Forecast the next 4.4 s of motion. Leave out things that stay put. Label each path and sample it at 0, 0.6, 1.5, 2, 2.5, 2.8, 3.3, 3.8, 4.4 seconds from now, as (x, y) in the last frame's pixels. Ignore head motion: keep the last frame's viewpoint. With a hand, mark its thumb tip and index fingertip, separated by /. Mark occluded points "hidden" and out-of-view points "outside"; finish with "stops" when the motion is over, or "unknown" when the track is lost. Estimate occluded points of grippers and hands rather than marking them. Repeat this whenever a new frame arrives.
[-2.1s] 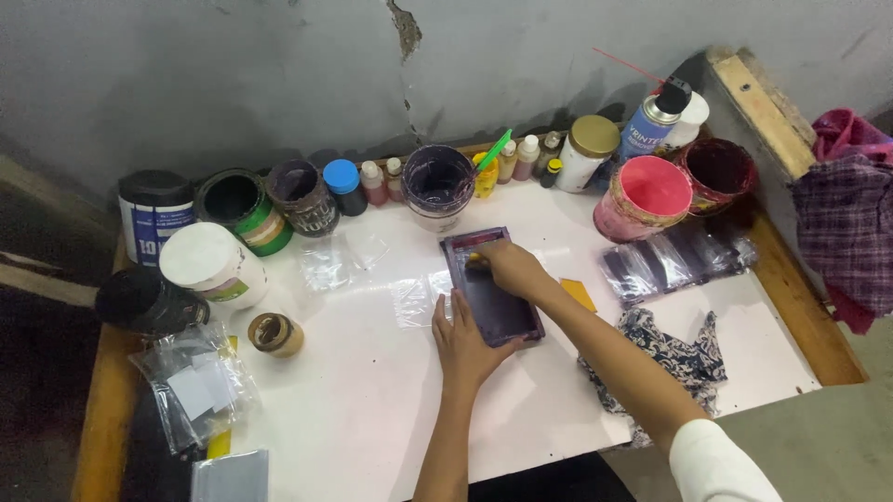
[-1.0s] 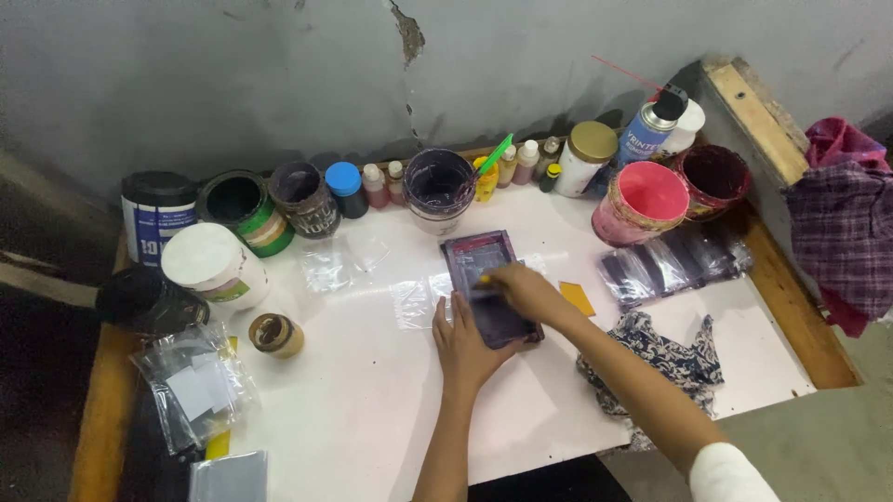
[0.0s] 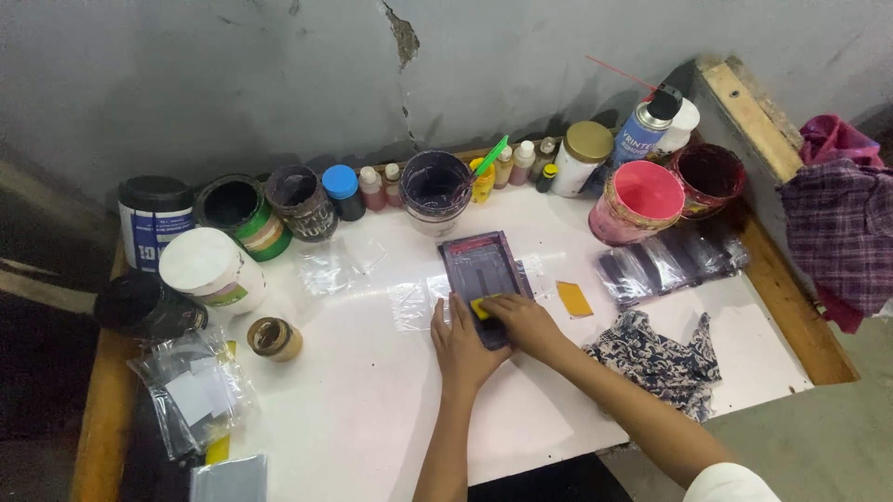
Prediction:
yellow squeegee with inky edge: (483, 307) (491, 336) (492, 297) (499, 323) (500, 327) (504, 323) (470, 267) (480, 298) (480, 269)
left hand: (514, 350)/(457, 296) (516, 351)/(457, 295) (521, 346)/(457, 295) (523, 354)/(457, 294) (458, 301)/(450, 269) stops
right hand: (502, 312)/(479, 305) (514, 336)/(498, 335) (508, 301)/(490, 295) (518, 332)/(502, 321) (517, 333)/(500, 324) (517, 329)/(505, 325) (482, 272)/(467, 267) (498, 308)/(477, 301) (493, 275)/(478, 274)

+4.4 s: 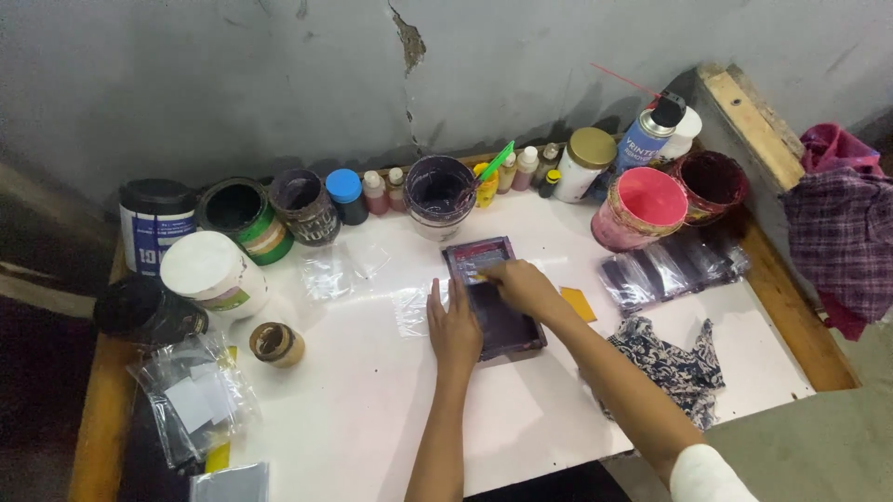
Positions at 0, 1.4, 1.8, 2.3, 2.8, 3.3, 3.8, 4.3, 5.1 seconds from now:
yellow squeegee with inky edge: (484, 275) (486, 276) (479, 267) (496, 308) (508, 337) (537, 348) (576, 353) stops
left hand: (466, 312)/(458, 278) (467, 313)/(457, 278) (464, 313)/(456, 278) (466, 311)/(456, 279) (464, 312)/(457, 279) (460, 301)/(450, 276) (480, 316)/(457, 308) stops
right hand: (497, 281)/(483, 279) (496, 285)/(481, 278) (490, 270)/(473, 264) (505, 314)/(488, 309) (519, 346)/(499, 336) (521, 360)/(505, 330) (566, 323)/(552, 298) stops

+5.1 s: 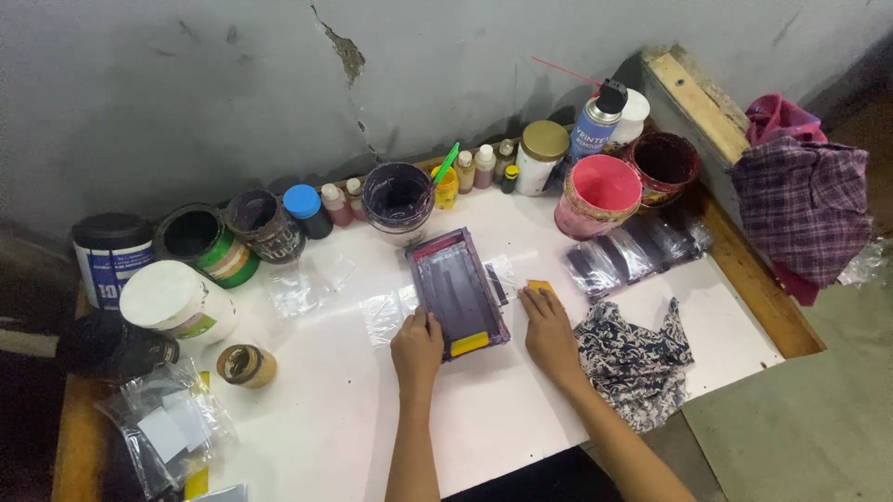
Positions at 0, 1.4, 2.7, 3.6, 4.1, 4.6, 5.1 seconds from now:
purple ink-stained screen printing frame: (456, 294) (436, 307) stops
black and white patterned rag: (635, 361) (635, 361) (627, 368) (568, 378) (561, 371) (558, 374) (560, 380)
left hand: (429, 316)/(422, 309) (410, 327)/(401, 319) (393, 318)/(382, 310) stops
right hand: (537, 317)/(520, 295) (538, 313)/(531, 289) (581, 333)/(584, 319) (536, 341)/(531, 328) (537, 334)/(537, 315) (531, 325)/(534, 318) (567, 310)/(569, 325)

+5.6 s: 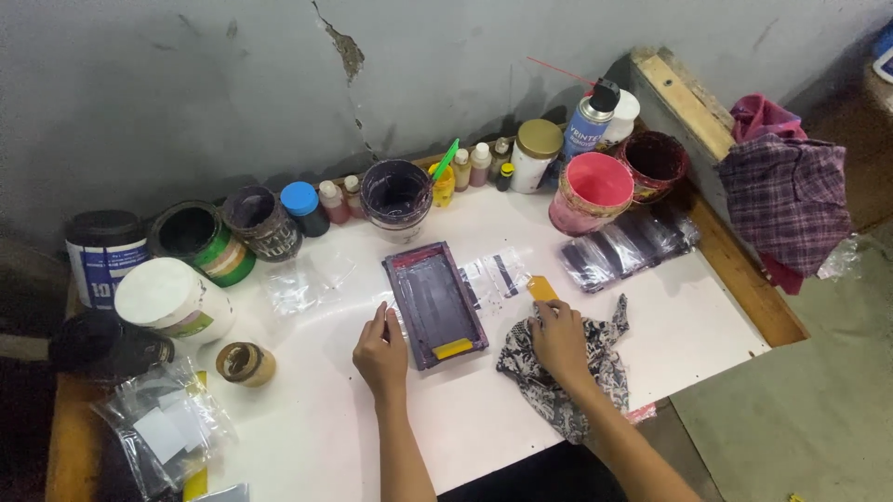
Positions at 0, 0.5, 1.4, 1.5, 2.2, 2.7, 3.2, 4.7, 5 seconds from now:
black and white patterned rag: (565, 367) (552, 360) (548, 361) (549, 358) (556, 353) (557, 350) (550, 361) (562, 365) (562, 360)
left hand: (389, 312)/(385, 305) (388, 312)/(385, 304) (405, 321)/(394, 318) (404, 320)/(394, 318) (405, 322)/(399, 320) (410, 323)/(398, 316) (382, 356)/(384, 366) (437, 471)/(437, 462) (438, 469)/(439, 460)
right hand: (533, 318)/(536, 304) (508, 327)/(490, 315) (508, 333)/(483, 323) (512, 329)/(490, 319) (528, 329)/(509, 312) (538, 315)/(526, 294) (533, 334)/(519, 311) (544, 329)/(540, 316) (539, 326)/(538, 311)

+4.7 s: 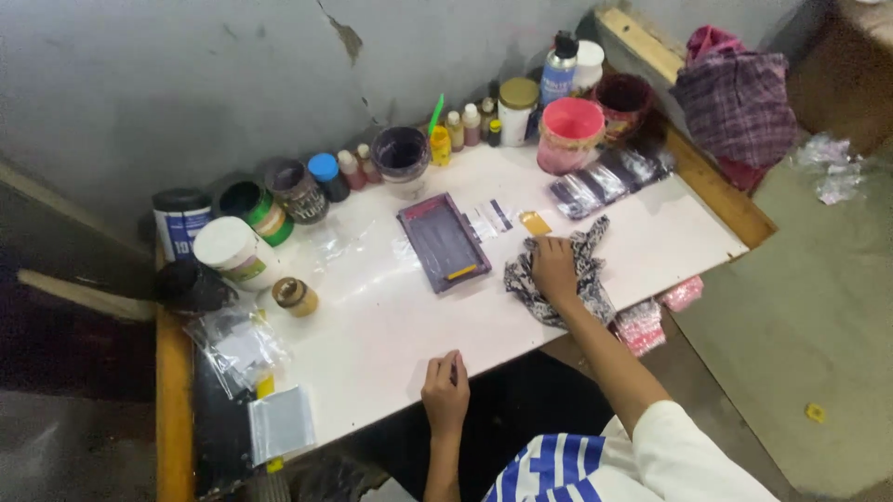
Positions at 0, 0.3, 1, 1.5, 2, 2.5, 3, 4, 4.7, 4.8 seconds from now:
left hand: (458, 359)/(456, 353) (458, 359)/(458, 353) (465, 357)/(458, 350) (460, 358)/(455, 350) (463, 360)/(457, 351) (458, 357)/(456, 349) (441, 292)/(426, 278) (419, 281)/(411, 266) stops
right hand: (539, 248)/(535, 238) (535, 246)/(533, 235) (536, 246)/(537, 237) (534, 247)/(534, 237) (537, 249)/(536, 238) (536, 250)/(536, 239) (531, 261)/(526, 248) (501, 250)/(493, 246) (510, 250)/(497, 241) (523, 251)/(512, 240)

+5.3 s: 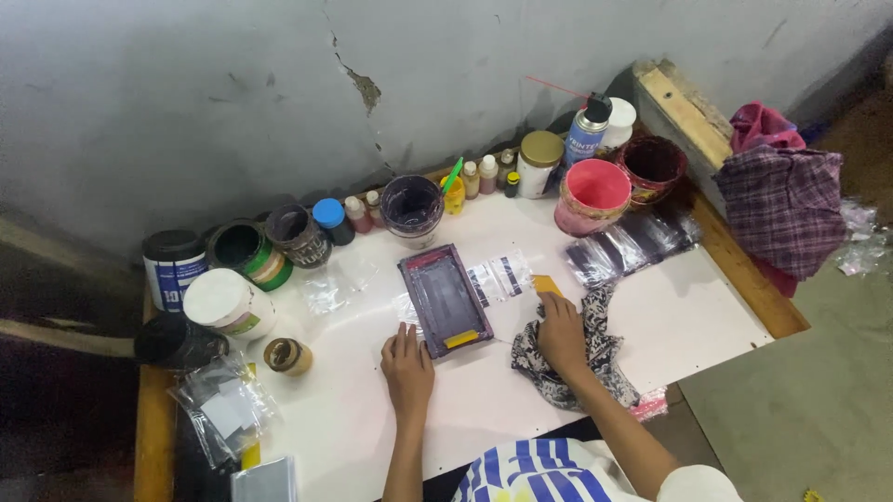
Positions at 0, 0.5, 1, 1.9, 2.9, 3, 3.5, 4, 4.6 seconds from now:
left hand: (421, 345)/(413, 326) (421, 345)/(413, 326) (422, 346)/(414, 328) (422, 345)/(413, 327) (441, 352)/(426, 327) (455, 356)/(433, 326) (450, 355)/(439, 337) stops
right hand: (549, 322)/(541, 293) (545, 322)/(539, 299) (544, 320)/(538, 300) (542, 321)/(535, 301) (536, 305)/(532, 283) stops

